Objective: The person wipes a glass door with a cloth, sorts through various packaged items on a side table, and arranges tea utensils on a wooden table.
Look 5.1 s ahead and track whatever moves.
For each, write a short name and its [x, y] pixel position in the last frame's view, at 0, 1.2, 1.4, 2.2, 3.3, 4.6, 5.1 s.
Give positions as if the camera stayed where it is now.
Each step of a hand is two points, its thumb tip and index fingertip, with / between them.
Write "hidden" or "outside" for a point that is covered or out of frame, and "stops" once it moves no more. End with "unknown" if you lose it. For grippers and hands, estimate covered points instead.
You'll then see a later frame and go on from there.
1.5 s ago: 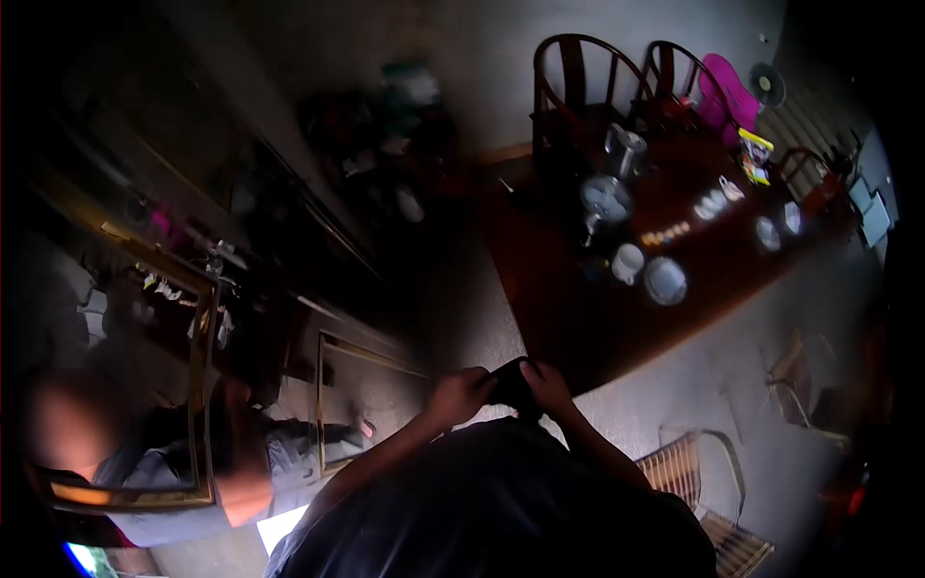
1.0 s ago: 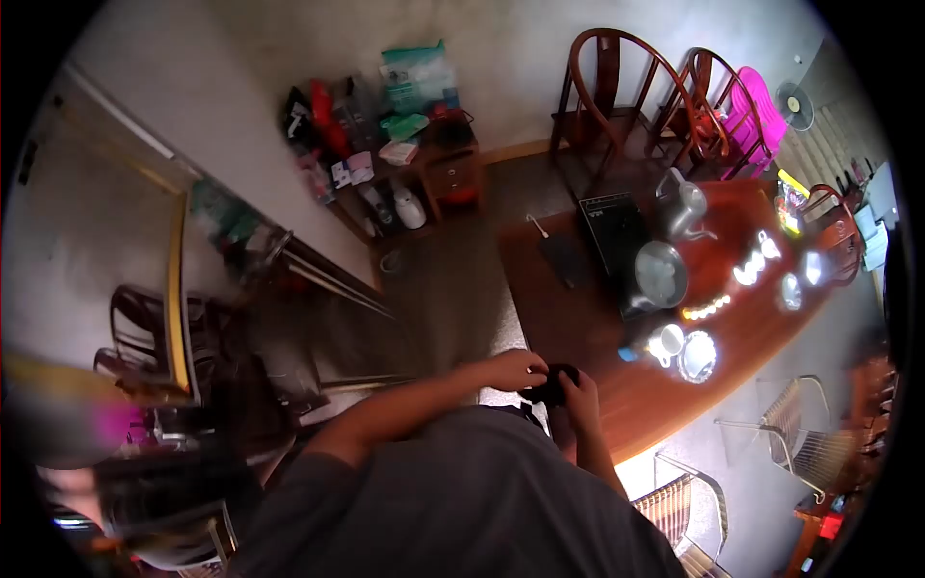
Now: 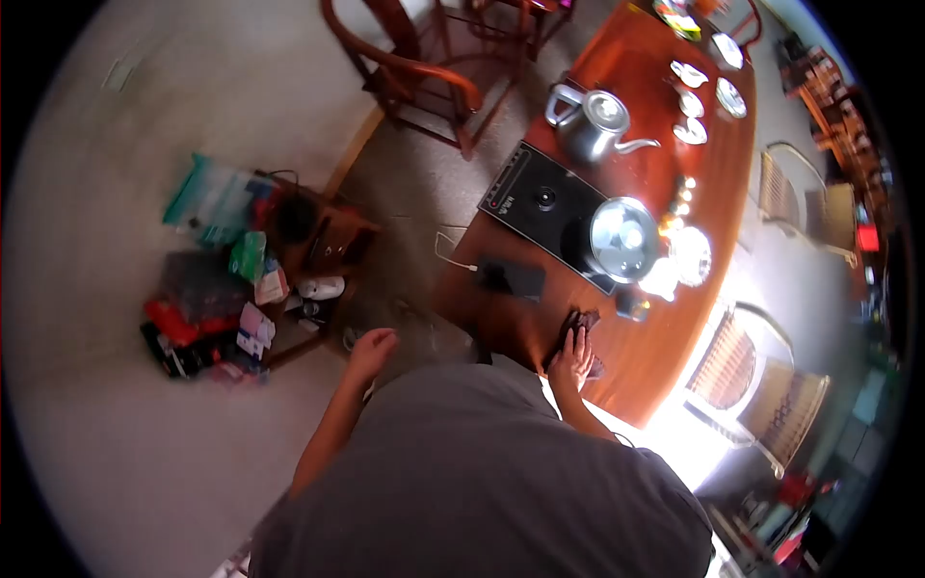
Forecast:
green pack of disposable cups: [249, 256] [249, 256] [249, 256] [248, 257] [242, 278] [229, 284] [194, 258]
clear and teal zip bag: [217, 201] [217, 201] [217, 201] [204, 199] [189, 226] [169, 238] [161, 232]
left hand: [393, 337]/[395, 332] [274, 263]/[279, 261] [245, 259]/[247, 257] [249, 264]/[266, 289] [245, 287]/[258, 297] [239, 307]/[241, 314] [193, 287]/[199, 289]
right hand: [560, 353]/[572, 329] [377, 212]/[377, 192] [295, 194]/[286, 165] [212, 181]/[201, 163] [184, 208]/[163, 210] [192, 235]/[178, 235] [181, 234]/[183, 232]

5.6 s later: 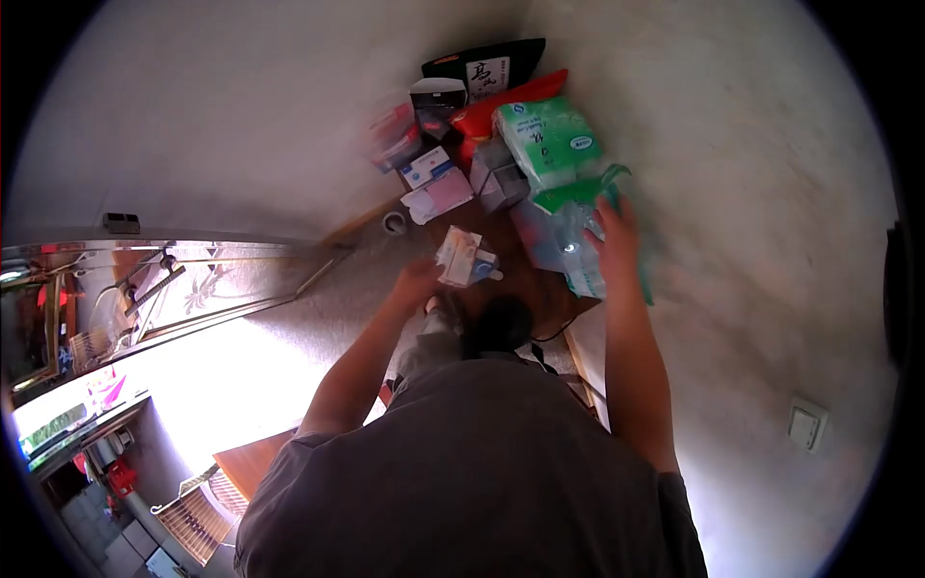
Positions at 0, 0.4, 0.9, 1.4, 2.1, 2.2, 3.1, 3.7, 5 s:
small bag of medicine boxes: [465, 259] [465, 259] [465, 259] [478, 233] [464, 220] stops
pink and white papers: [438, 195] [438, 195] [451, 190] [454, 202] [443, 214] [439, 219] [442, 203] [436, 192] [445, 183]
left hand: [440, 268]/[441, 264] [426, 245]/[417, 238] [445, 201]/[434, 176] [442, 213]/[444, 187] [443, 219]/[435, 193] [440, 220]/[430, 198] [441, 193]/[435, 174] [431, 207]/[426, 184] [444, 210]/[444, 189]
right hand: [605, 202]/[611, 195] [602, 258]/[621, 242] [475, 293]/[493, 259] [457, 260]/[459, 225] [516, 284]/[531, 274] [516, 276]/[530, 270] [518, 287]/[528, 278] [520, 288]/[530, 283] [511, 269]/[518, 266]

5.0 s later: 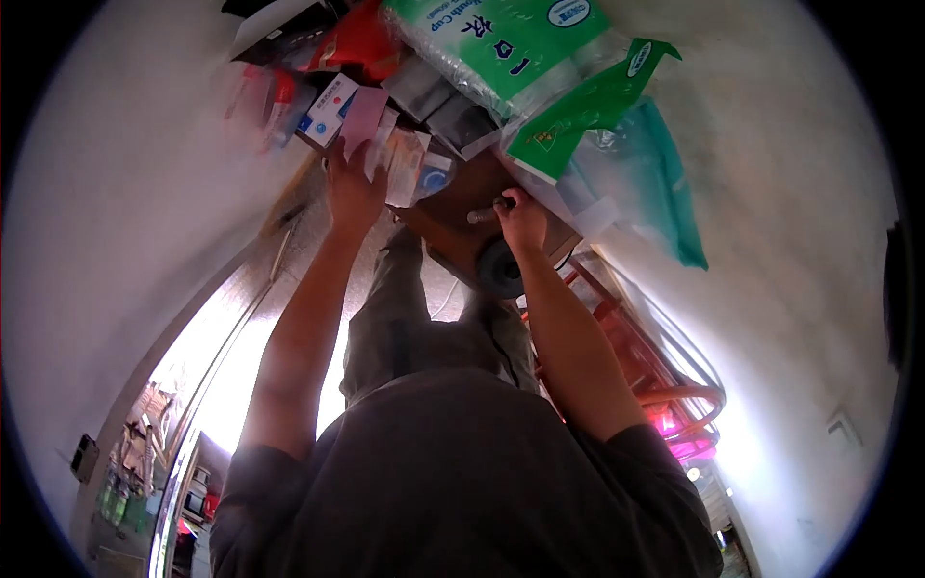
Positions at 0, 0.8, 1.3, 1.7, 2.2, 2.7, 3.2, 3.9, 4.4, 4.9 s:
stack of coins: [493, 210] [487, 221] [480, 217] [482, 217] [484, 225] [493, 247] [453, 303] [417, 320] [450, 297] [457, 298]
wooden drawer: hidden hidden [443, 252] [443, 252] [443, 252] [443, 252] [443, 252] [443, 252] [443, 252] [440, 283]
left hand: [378, 168]/[366, 140] [480, 227]/[475, 210] [475, 221]/[473, 214] [475, 222]/[472, 215] [478, 227]/[474, 220] [482, 245]/[486, 239] [437, 280]/[447, 279] [397, 306]/[409, 313] [449, 280]/[448, 271] [417, 290]/[423, 289]
right hand: [497, 202]/[505, 194] [491, 217]/[488, 199] [493, 215]/[489, 199] [492, 209]/[481, 199] [495, 213]/[485, 207] [494, 249]/[493, 236] [466, 299]/[456, 283] [437, 327]/[433, 294] [493, 325]/[494, 308] [493, 316]/[492, 302]

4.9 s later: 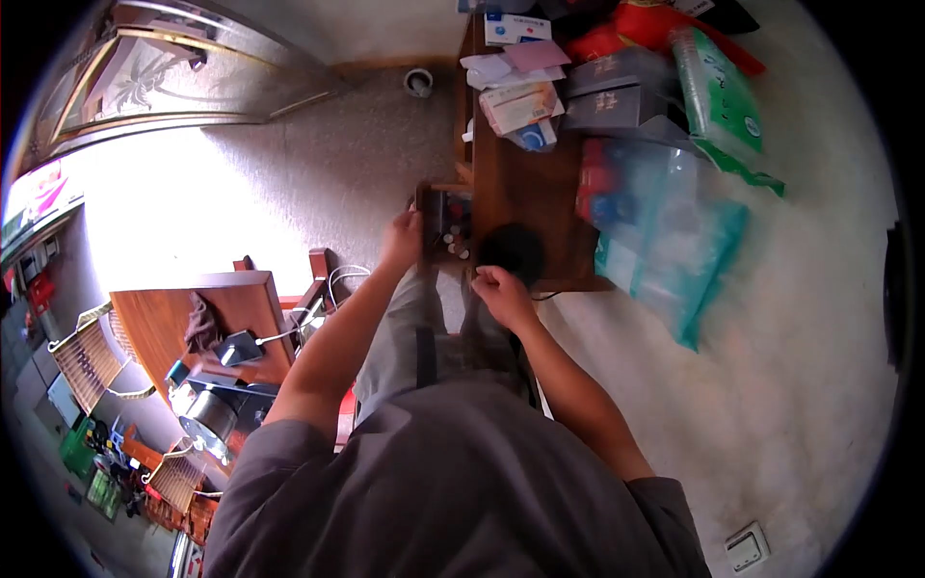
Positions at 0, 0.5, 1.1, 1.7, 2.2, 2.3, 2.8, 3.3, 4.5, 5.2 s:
small bag of medicine boxes: [522, 111] [522, 111] [520, 110] [533, 168] [538, 162] stops
wooden drawer: [441, 224] [453, 222] [458, 214] stops
left hand: [421, 211]/[418, 217] [450, 208]/[436, 206] [513, 117]/[483, 104] [502, 141]/[475, 131] [491, 80]/[473, 79] [491, 87]/[474, 86] [479, 76]/[450, 63] outside outside [384, 229]/[374, 219]
right hand: [475, 284]/[479, 272] [517, 234]/[519, 223] [521, 157]/[553, 127] [542, 194]/[569, 173] [542, 187]/[566, 158] [532, 165]/[553, 131] [502, 107]/[524, 71] [509, 122]/[526, 91] outside [495, 236]/[499, 204]

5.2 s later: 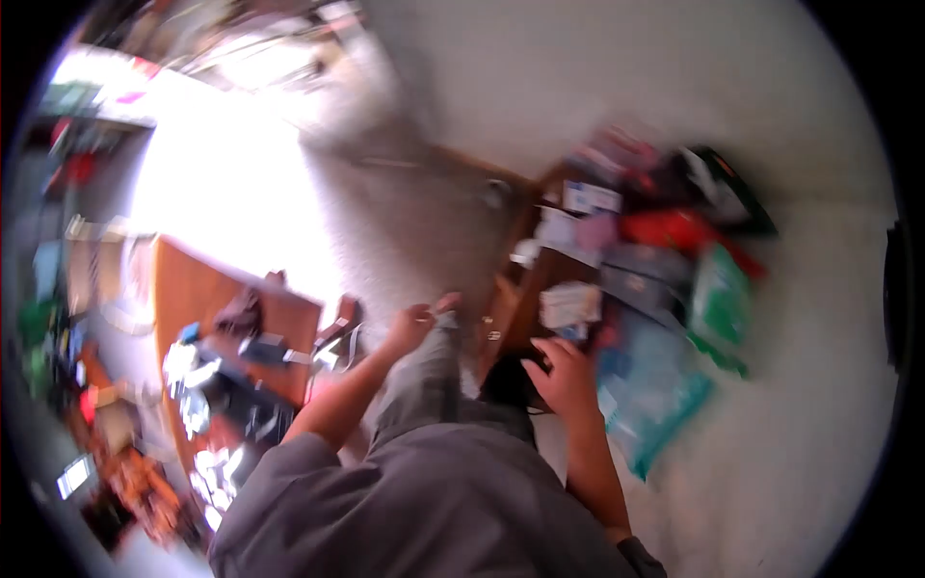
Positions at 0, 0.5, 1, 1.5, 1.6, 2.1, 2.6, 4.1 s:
dark brown cloth: [240, 312] [240, 312] [240, 312] [240, 312] [240, 312] [233, 319] [224, 302] [250, 548]
left hand: [435, 317]/[429, 305] [377, 459]/[370, 449] [337, 479]/[332, 474] [329, 489]/[329, 487] [332, 491]/[333, 490] [368, 516]/[373, 515] [343, 525]/[347, 522] [252, 548]/[251, 545]
right hand: [529, 362]/[538, 342] [499, 388]/[501, 367] [431, 449]/[433, 430] [290, 407]/[280, 387] [266, 388]/[255, 370] [240, 325]/[230, 314] [204, 296]/[211, 297] [226, 528]/[223, 519]

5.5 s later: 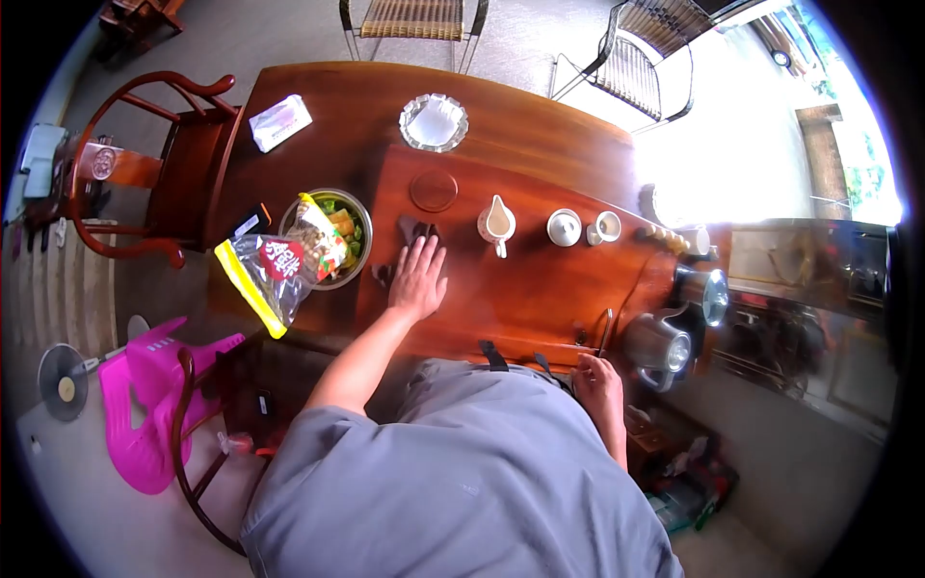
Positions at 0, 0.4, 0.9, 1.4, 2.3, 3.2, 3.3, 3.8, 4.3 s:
dark brown cloth: [409, 246] [379, 304] [454, 326] [605, 373] [749, 343] hidden hidden hidden hidden
left hand: [444, 281]/[442, 250] [408, 329]/[398, 305] [487, 337]/[483, 326] [599, 323]/[624, 338] [585, 382]/[581, 373] [609, 396]/[599, 389] [600, 398]/[589, 391] [566, 405]/[554, 394] [521, 405]/[519, 397]
right hand: [577, 373]/[582, 359] [571, 375]/[578, 361] [570, 384]/[577, 368] [572, 396]/[614, 344] [761, 337]/[757, 335] [674, 378]/[675, 369] [648, 384]/[649, 375] [607, 383]/[606, 371] [558, 378]/[557, 368]

